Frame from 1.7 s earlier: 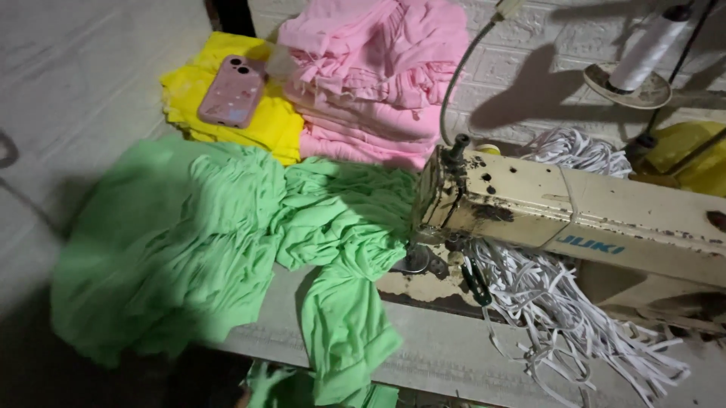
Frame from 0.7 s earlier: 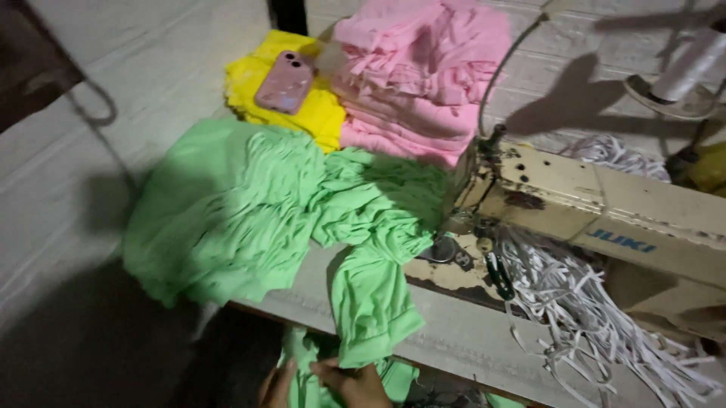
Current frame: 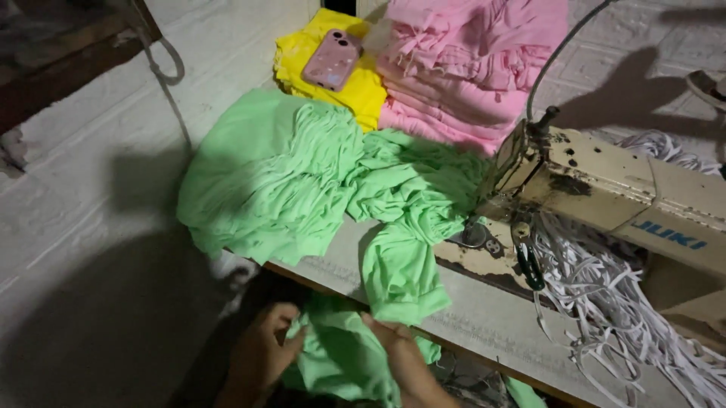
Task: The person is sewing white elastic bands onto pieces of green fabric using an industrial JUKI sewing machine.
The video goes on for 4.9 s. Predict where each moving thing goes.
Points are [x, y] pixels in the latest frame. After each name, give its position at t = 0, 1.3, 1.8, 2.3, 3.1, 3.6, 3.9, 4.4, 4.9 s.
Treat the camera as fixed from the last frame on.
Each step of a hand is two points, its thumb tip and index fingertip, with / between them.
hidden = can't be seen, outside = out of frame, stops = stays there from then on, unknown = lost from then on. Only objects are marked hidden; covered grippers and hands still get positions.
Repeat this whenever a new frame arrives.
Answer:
green fabric piece: [340, 357] [455, 403] [556, 390] [543, 325] [518, 316] [493, 271] [482, 252] [470, 262] [470, 262]
green fabric piece: [402, 270] [402, 270] [402, 270] [402, 270] [402, 270] [402, 270] [402, 270] [440, 171] [435, 182]
left hand: [306, 331]/[297, 319] [473, 340]/[458, 352] [542, 331]/[525, 344] [505, 311]/[508, 315] [501, 304]/[499, 313] [463, 249]/[459, 248] [462, 224]/[452, 223] [423, 168]/[422, 166] [437, 196]/[437, 187]
right hand: [365, 310]/[363, 318] [447, 351]/[461, 363] [529, 369]/[533, 342] [537, 342]/[536, 311] [521, 335]/[516, 313] [487, 274]/[485, 262] [486, 239]/[489, 247] [565, 298]/[561, 285] [580, 297]/[579, 280]

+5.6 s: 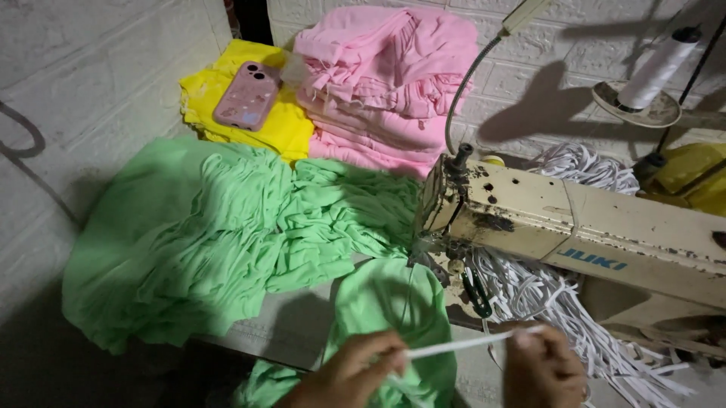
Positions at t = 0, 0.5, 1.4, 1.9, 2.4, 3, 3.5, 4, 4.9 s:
white elastic band: [456, 345] [408, 312] [403, 348] [424, 338] [399, 334] [410, 326] [410, 324] [410, 281] [399, 282]
left hand: [401, 355]/[402, 375] [280, 292]/[286, 298] [374, 324]/[376, 340] [399, 340]/[397, 351] [394, 329]/[394, 343] [411, 293]/[417, 295] [406, 286]/[410, 289] [404, 269]/[395, 276] [407, 288]/[404, 280]
right hand: [520, 340]/[519, 350] [558, 325]/[550, 327] [439, 353]/[434, 346] [400, 346]/[400, 330] [403, 342]/[403, 337] [427, 303]/[419, 296] [417, 292]/[415, 292] [414, 273]/[412, 270] [414, 292]/[418, 292]

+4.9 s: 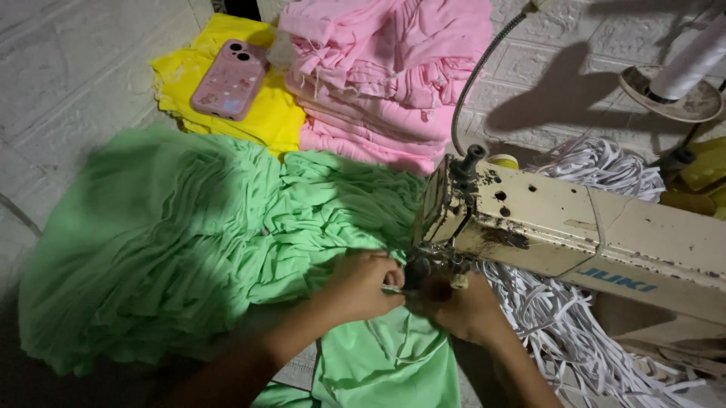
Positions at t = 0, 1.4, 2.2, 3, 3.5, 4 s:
green fabric piece: [386, 357] [380, 346] [383, 352] [394, 345] stops
white elastic band: [397, 292] [391, 305] [401, 306] [435, 307] [435, 310] [432, 313]
left hand: [406, 300]/[403, 291] [375, 261]/[402, 266] [387, 278]/[396, 275] [450, 329]/[418, 268] [449, 339]/[418, 275] [451, 339]/[420, 276]
right hand: [414, 304]/[418, 303] [435, 305]/[420, 280] [447, 318]/[459, 321] [665, 376]/[674, 351] [614, 392]/[632, 354] [630, 379]/[660, 359]

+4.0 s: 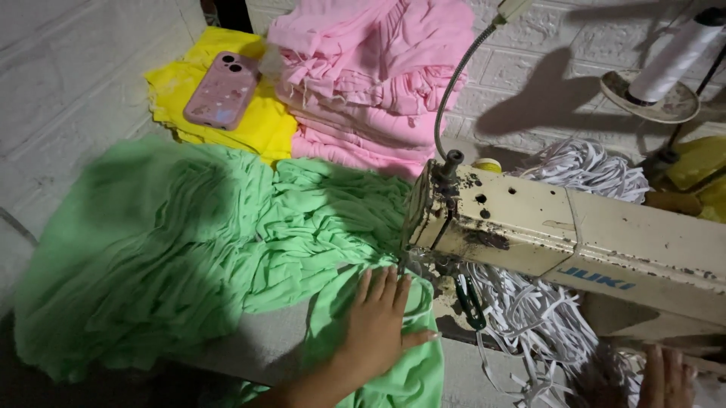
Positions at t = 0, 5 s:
green fabric piece: [380, 347] [318, 337]
white elastic band: [420, 311] [382, 294]
left hand: [438, 336]/[408, 275] [352, 292]/[395, 282]
right hand: [617, 372]/[645, 352] [492, 346]/[484, 322]

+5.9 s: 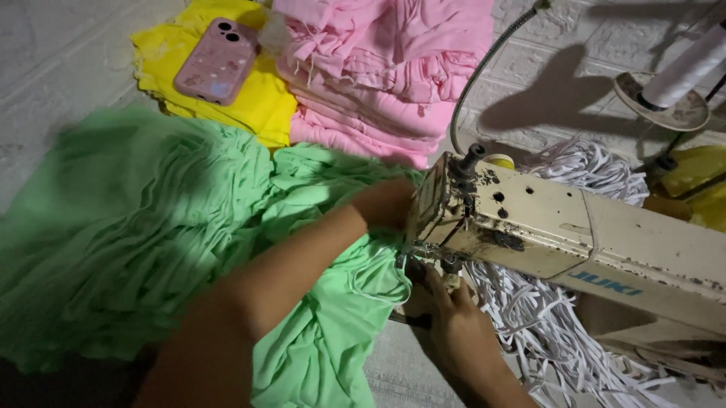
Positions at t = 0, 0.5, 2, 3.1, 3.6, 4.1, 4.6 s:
thin white sewing thread: hidden hidden hidden outside [396, 367] stops
left hand: [407, 210]/[399, 219] [406, 225]/[399, 236] [398, 336]/[395, 345] outside outside outside outside
right hand: [436, 312]/[431, 267] [419, 319]/[431, 265] [450, 295]/[467, 275] outside [419, 396]/outside [424, 393]/outside [408, 395]/outside

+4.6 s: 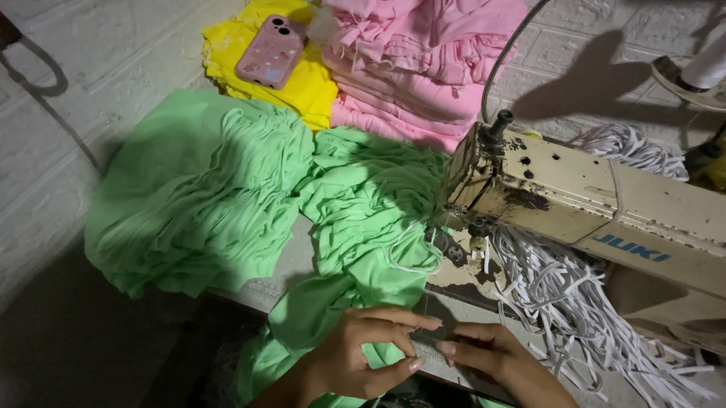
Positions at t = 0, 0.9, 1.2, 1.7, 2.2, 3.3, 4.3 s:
thin white sewing thread: [428, 308] [443, 313] [450, 295] [454, 280] hidden hidden hidden
left hand: [418, 361]/[415, 360] [434, 365]/[431, 365] [445, 338]/[447, 335] [445, 283]/[441, 288] [424, 231]/[420, 243] [421, 226]/[418, 235] [421, 224]/[420, 228]
right hand: [435, 338]/[455, 363] [441, 305]/[438, 301] [446, 327]/[442, 320] [447, 294]/[446, 292] [435, 244]/[438, 244] [437, 246]/[444, 246] [447, 249]/[451, 244]

